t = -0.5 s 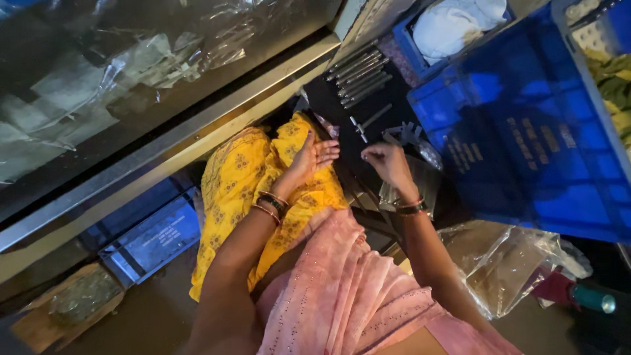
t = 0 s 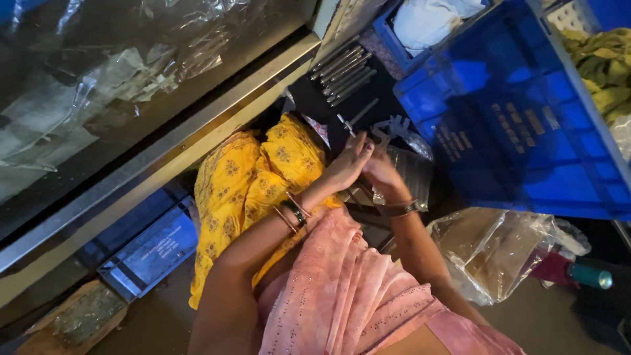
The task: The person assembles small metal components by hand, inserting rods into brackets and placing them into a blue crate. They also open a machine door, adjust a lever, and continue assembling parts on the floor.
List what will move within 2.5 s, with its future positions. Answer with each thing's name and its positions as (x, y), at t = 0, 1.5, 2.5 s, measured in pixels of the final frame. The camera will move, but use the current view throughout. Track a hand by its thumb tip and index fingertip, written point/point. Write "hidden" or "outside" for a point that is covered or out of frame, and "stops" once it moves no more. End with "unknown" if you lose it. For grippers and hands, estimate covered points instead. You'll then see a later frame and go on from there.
left hand: (369, 146)/(361, 134) (365, 165)/(361, 152) (364, 164)/(360, 150)
right hand: (353, 160)/(350, 145) (372, 148)/(373, 125) (379, 136)/(380, 112)

